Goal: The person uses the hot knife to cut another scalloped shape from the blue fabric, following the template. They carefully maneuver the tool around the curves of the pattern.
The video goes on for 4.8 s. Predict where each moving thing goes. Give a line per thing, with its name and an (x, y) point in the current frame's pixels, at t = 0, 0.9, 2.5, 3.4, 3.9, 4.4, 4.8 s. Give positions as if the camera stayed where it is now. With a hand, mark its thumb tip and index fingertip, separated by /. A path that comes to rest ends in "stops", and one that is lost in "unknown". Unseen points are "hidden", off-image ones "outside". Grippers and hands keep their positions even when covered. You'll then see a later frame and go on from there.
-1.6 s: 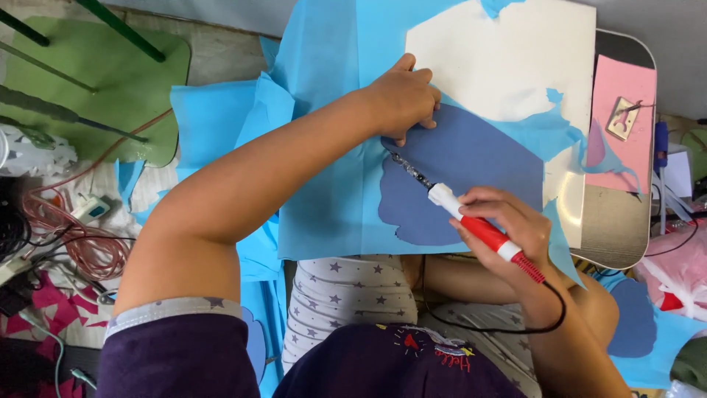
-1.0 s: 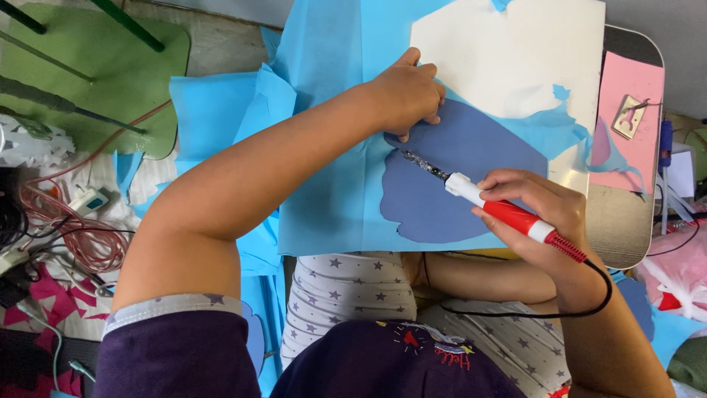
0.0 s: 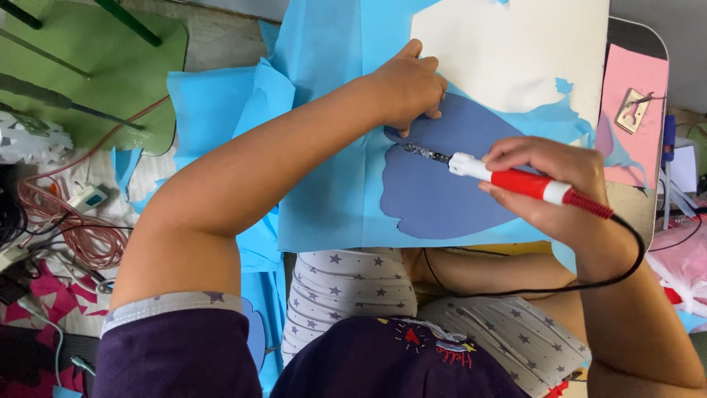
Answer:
red and white hot knife: (499, 177) (409, 165) outside outside outside outside outside
left hand: (401, 135)/(430, 118) (401, 135)/(432, 118) (444, 150)/(407, 93) (445, 134)/(412, 79) (449, 137)/(414, 80) (427, 128)/(415, 83) (427, 127)/(415, 83)
right hand: (480, 184)/(494, 171) (386, 152)/(417, 164) outside outside outside outside outside

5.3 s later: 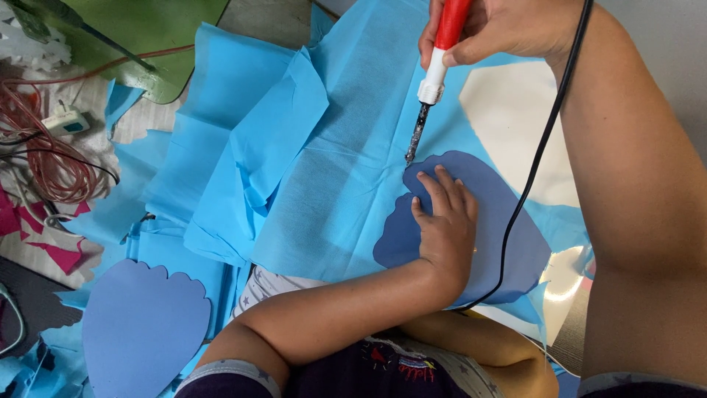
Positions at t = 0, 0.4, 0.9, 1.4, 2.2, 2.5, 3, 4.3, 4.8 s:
red and white hot knife: (441, 57) (474, 57) (494, 58) (484, 65) (534, 63) (604, 43) hidden outside (619, 396)
dark blue scalloped template: (479, 228) (479, 228) (479, 228) (479, 228) (479, 228) (479, 228) (479, 228) (485, 196) (524, 185)
light blue fabric sheet with cutouts: (356, 161) (356, 161) (356, 161) (356, 161) (356, 161) (356, 161) (356, 161) (387, 110) (424, 85)
left hand: (444, 221)/(457, 181) (468, 244)/(459, 180) (472, 246)/(460, 178) (472, 244)/(460, 177) (471, 243)/(462, 176) (469, 240)/(462, 174) (455, 148)/(452, 144) (420, 223)/(480, 159) (476, 187)/(511, 155)
right hand: (444, 67)/(431, 46) (479, 62)/(466, 52) (500, 62)/(500, 40) (487, 71)/(486, 40) (535, 71)/(544, 41) (624, 47)/(641, 29) unknown

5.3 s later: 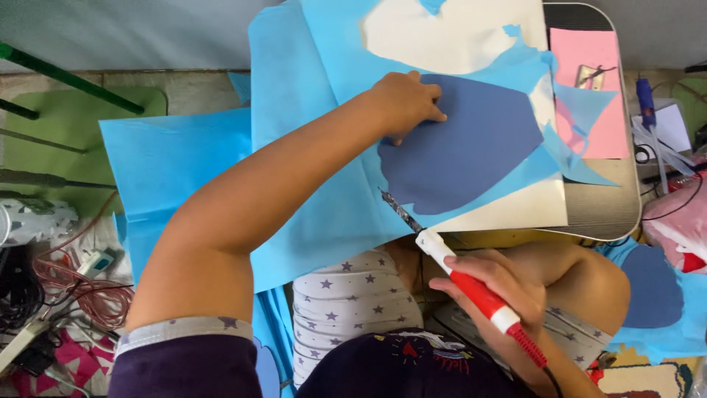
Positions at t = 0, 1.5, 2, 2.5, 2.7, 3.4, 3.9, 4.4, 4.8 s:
red and white hot knife: (455, 270) (434, 178) (429, 199) (411, 211) (410, 210) (420, 209) (422, 204) (414, 201) (398, 198)
dark blue scalloped template: (460, 142) (426, 126) stops
light blue fabric sheet with cutouts: (326, 99) (330, 176) stops
left hand: (394, 138)/(445, 118) (401, 139)/(444, 117) (408, 147)/(445, 119) (402, 146)/(446, 117) (395, 149)/(446, 119) (388, 148)/(436, 114) stops
right hand: (429, 285)/(450, 263) (426, 174)/(446, 169) (424, 197)/(436, 188) (405, 214)/(412, 207) (406, 212)/(410, 203) (416, 212)/(421, 202) (419, 205)/(424, 194) (409, 201)/(414, 191) (388, 198)/(397, 187)

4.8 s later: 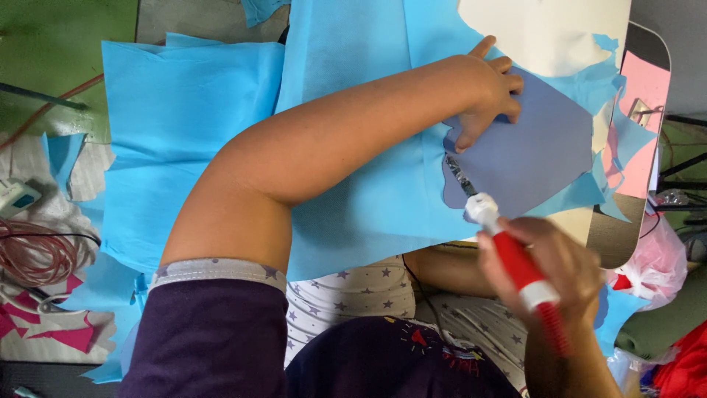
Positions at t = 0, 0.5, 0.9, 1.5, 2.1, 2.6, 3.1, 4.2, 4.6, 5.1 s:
red and white hot knife: (499, 238) (459, 266) (460, 256) (463, 262) (483, 277) (491, 279) (501, 277) (512, 282) (496, 281) (498, 279)
left hand: (457, 156)/(517, 123) (458, 158)/(514, 123) (454, 161)/(513, 123) (456, 161)/(514, 122) (455, 168)/(516, 119) (453, 163)/(516, 112) (447, 156)/(508, 112) (453, 160)/(516, 108) stops
right hand: (481, 232)/(503, 226) (441, 259)/(462, 256) (442, 245)/(463, 243) (448, 256)/(468, 254) (467, 271)/(486, 266) (477, 276)/(495, 273) (486, 273)/(499, 267) (500, 280)/(510, 267) (483, 278)/(497, 269) (487, 273)/(499, 268)

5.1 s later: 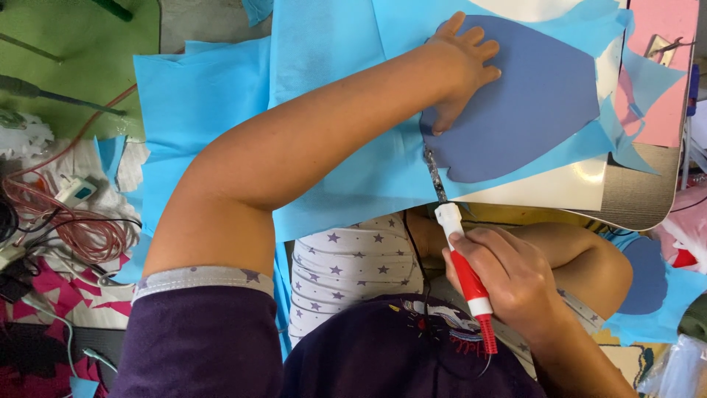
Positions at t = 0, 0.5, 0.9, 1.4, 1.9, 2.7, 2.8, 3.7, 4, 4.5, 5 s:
red and white hot knife: (458, 250) (444, 259) (446, 252) (449, 248) (431, 258) (434, 261) (437, 262) (457, 260) (485, 257) (505, 253) (516, 249)
left hand: (437, 137)/(498, 77) (439, 140)/(499, 74) (438, 138)/(499, 71) (437, 138)/(499, 71) (439, 139)/(500, 71) (437, 145)/(502, 68) (437, 144)/(504, 73) (431, 144)/(502, 99) (433, 146)/(504, 99) (435, 145)/(502, 98) (429, 150)/(497, 97)
right hand: (449, 244)/(457, 238) (435, 252)/(444, 247) (435, 245)/(447, 238) (439, 241)/(449, 236) (419, 254)/(434, 251) (423, 254)/(436, 252) (425, 256)/(438, 254) (445, 257)/(458, 251) (469, 264)/(481, 251) (497, 263)/(499, 245) (505, 265)/(508, 245)

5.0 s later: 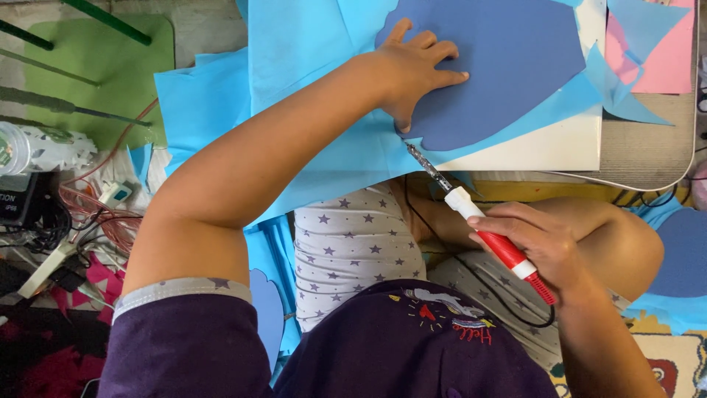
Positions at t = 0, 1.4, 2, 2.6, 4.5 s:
red and white hot knife: (482, 224) (536, 162) (540, 147) (524, 154) outside
left hand: (402, 135)/(466, 76) (401, 137)/(456, 82) (412, 137)/(455, 81) (413, 138)/(456, 79) (424, 128)/(428, 88)
right hand: (474, 241)/(472, 220) (527, 186)/(523, 157) (544, 170)/(521, 150) (511, 173)/(506, 158) outside

